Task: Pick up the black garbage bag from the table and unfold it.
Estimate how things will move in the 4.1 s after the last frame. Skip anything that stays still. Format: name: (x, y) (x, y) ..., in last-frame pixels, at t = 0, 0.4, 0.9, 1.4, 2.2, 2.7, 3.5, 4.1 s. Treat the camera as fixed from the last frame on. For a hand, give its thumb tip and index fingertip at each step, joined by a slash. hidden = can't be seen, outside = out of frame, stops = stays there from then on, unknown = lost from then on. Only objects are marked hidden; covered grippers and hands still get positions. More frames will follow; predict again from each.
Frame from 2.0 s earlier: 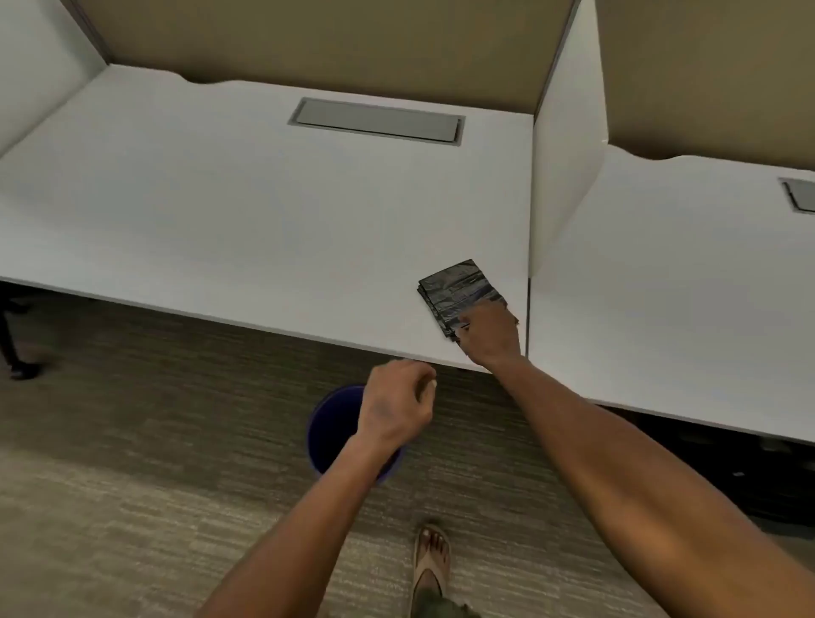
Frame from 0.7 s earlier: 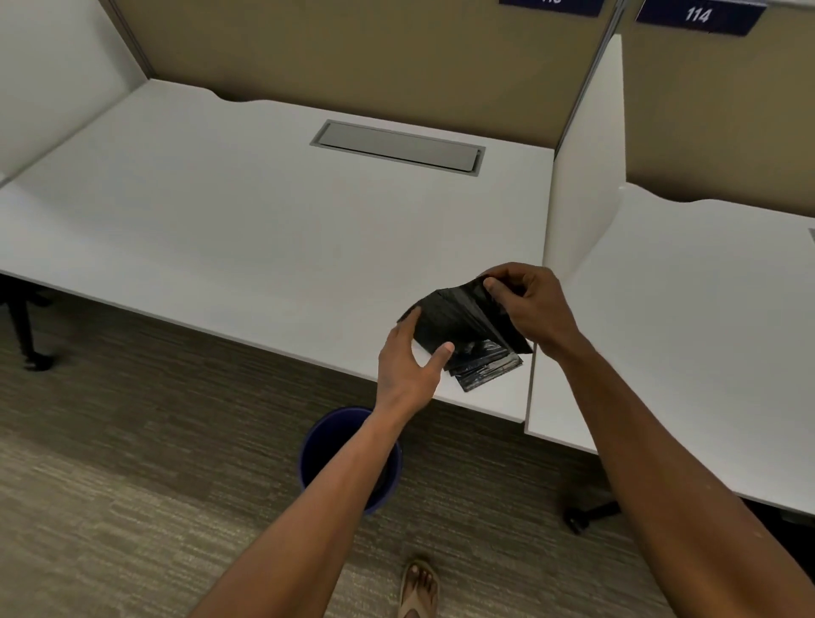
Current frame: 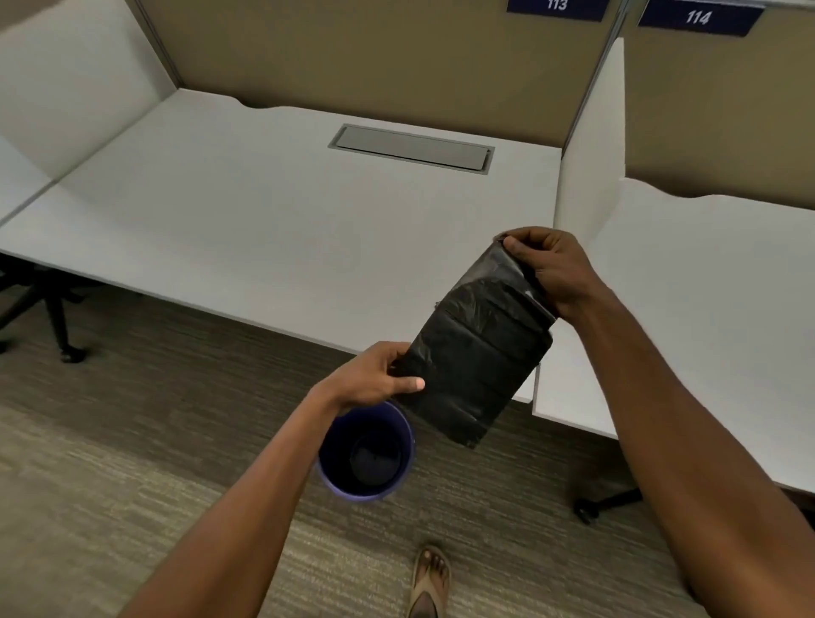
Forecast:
black garbage bag: (478, 344) (415, 416) (358, 470) (353, 452) (327, 454) (302, 541) (289, 493) (305, 389)
left hand: (422, 379)/(434, 366) (392, 395)/(397, 399) (337, 408)/(344, 425) (206, 471)/(226, 442) (153, 456)/(169, 451) (284, 432)/(295, 427) (301, 442)/(285, 393) (218, 398)/(222, 367)
right hand: (505, 244)/(497, 244) (457, 348)/(452, 348) (378, 434)/(377, 414) (443, 404)/(453, 391) (457, 422)/(470, 423) (294, 423)/(323, 426) (273, 403)/(268, 401) (350, 326)/(349, 317)

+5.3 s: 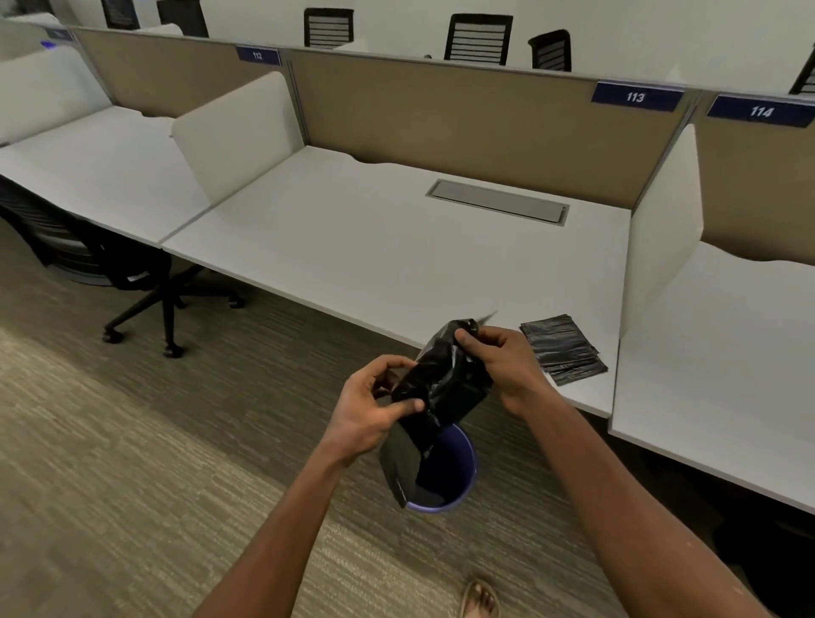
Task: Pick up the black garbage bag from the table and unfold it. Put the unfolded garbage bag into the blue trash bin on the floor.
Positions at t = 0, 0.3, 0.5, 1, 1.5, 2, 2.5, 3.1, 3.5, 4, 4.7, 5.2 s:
black garbage bag: (437, 392) (421, 399) (408, 401) (420, 393) (418, 364) (436, 421) (426, 434) (430, 404) (423, 384) (439, 473) (429, 420) (429, 422)
left hand: (423, 404)/(417, 366) (367, 385)/(372, 372) (351, 372)/(360, 365) (343, 366)/(347, 357) (301, 374)/(303, 361) (414, 380)/(412, 363) (433, 367)/(417, 386) (356, 403)/(376, 404) (366, 330)/(371, 331) (406, 464)/(396, 466) (354, 421)/(357, 434) (360, 416)/(361, 431)
right hand: (457, 333)/(451, 340) (465, 353)/(461, 358) (463, 363)/(458, 362) (482, 350)/(484, 353) (535, 317)/(531, 317) (443, 352)/(436, 354) (483, 325)/(496, 322) (482, 406)/(478, 402) (457, 316)/(455, 324) (468, 476)/(470, 489) (481, 399)/(471, 403) (486, 401)/(479, 400)

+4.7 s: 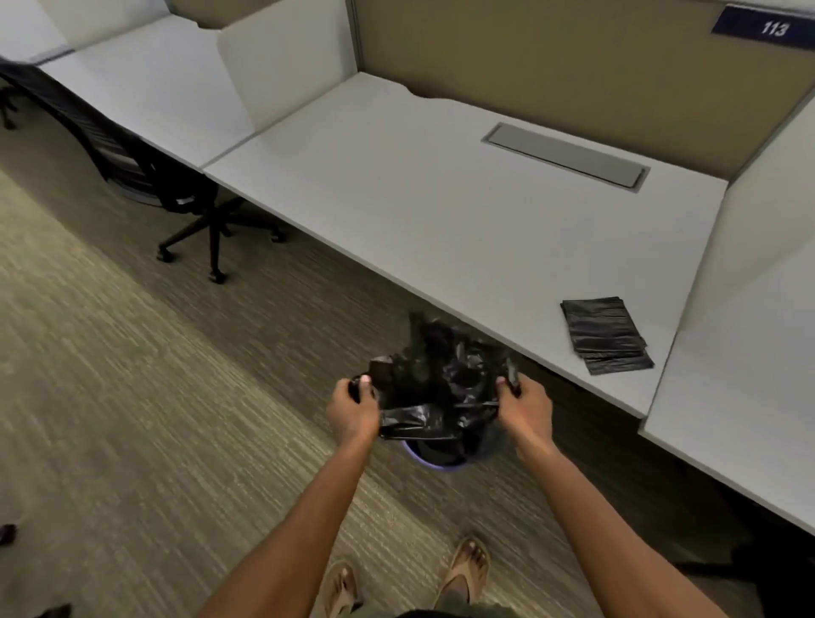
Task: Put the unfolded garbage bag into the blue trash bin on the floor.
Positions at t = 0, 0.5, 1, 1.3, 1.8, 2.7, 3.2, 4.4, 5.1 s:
black garbage bag: (441, 389) (441, 389) (445, 368) (443, 376) (452, 417) (448, 434) (440, 427) stops
left hand: (364, 376)/(366, 389) (371, 372)/(372, 386) (400, 378)/(381, 361) (390, 388)/(370, 378) (414, 431)/(406, 410) (415, 454)/(412, 412) (404, 446)/(397, 404) (401, 437)/(400, 412) (393, 398)/(394, 401)
right hand: (500, 376)/(488, 379) (506, 378)/(498, 377) (515, 360)/(506, 356) (514, 386)/(505, 378) (502, 429)/(495, 430) (497, 445)/(495, 446) (487, 442)/(479, 441) (495, 440)/(493, 445) (485, 440)/(488, 438)

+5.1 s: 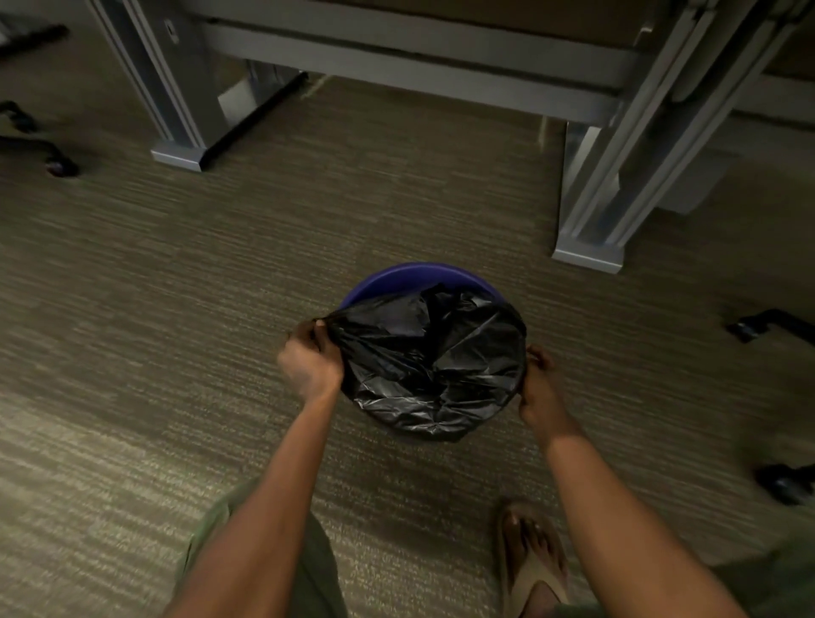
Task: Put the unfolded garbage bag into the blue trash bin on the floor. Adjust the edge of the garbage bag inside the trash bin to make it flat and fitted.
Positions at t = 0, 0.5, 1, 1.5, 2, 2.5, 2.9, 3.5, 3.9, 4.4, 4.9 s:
left hand: (317, 324)/(321, 333) (338, 307)/(334, 311) (365, 281)/(347, 273) (389, 281)/(389, 279) (387, 265)/(389, 271) (391, 264)/(380, 264) (385, 267)/(381, 276) (402, 361)/(404, 349) (375, 379)/(364, 365) (423, 376)/(425, 359) (431, 361)/(421, 363)
right hand: (511, 360)/(518, 352) (518, 339)/(501, 338) (471, 295)/(487, 279) (483, 266)/(481, 271) (463, 279)/(465, 272) (466, 266)/(475, 262) (465, 269)/(468, 279) (460, 309)/(483, 267) (484, 316)/(496, 279) (461, 319)/(483, 280) (440, 338)/(446, 331)

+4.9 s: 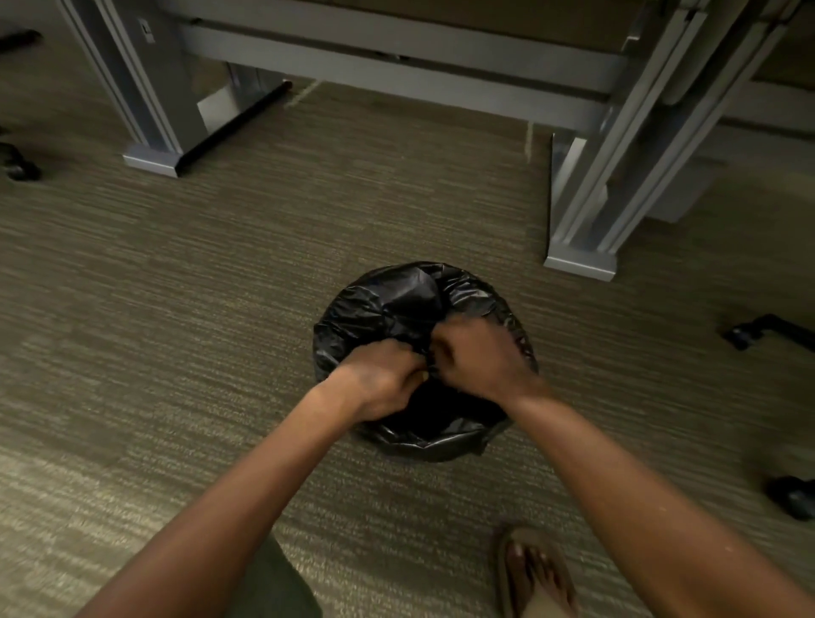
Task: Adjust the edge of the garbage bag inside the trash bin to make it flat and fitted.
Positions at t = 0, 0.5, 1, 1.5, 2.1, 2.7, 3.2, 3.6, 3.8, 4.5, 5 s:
left hand: (425, 373)/(414, 376) (374, 400)/(366, 392) (427, 418)/(412, 413) (443, 448)/(418, 408) (323, 324)/(309, 312) (321, 288)/(352, 312) (342, 290)/(359, 301) (344, 326)/(328, 310) (345, 328)/(320, 312) (329, 339)/(296, 330) (318, 357)/(311, 350)
right hand: (434, 347)/(441, 339) (457, 392)/(459, 377) (424, 401)/(427, 385) (517, 360)/(536, 337) (528, 348)/(525, 341) (472, 279)/(474, 278) (441, 277)/(449, 270) (499, 320)/(512, 319) (509, 321)/(513, 325) (551, 353)/(515, 355) (528, 372)/(524, 366)

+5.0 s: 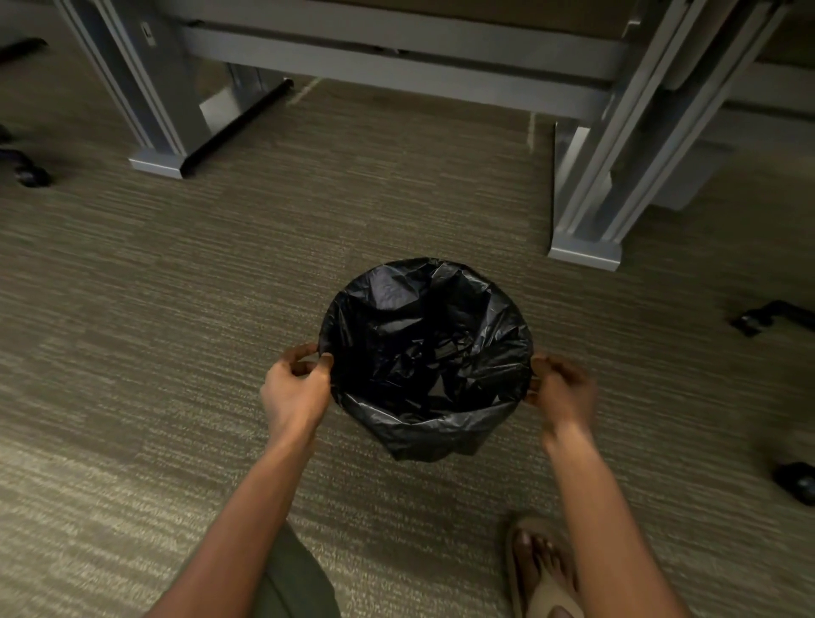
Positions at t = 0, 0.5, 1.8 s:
black garbage bag: (427, 354) (432, 337) (344, 254)
blue trash bin: (427, 359) (430, 352) (347, 276)
left hand: (324, 351)/(317, 344) (339, 334)/(332, 328) (257, 259)/(259, 266)
right hand: (531, 362)/(527, 356) (530, 347)/(525, 346) (417, 247)/(418, 261)

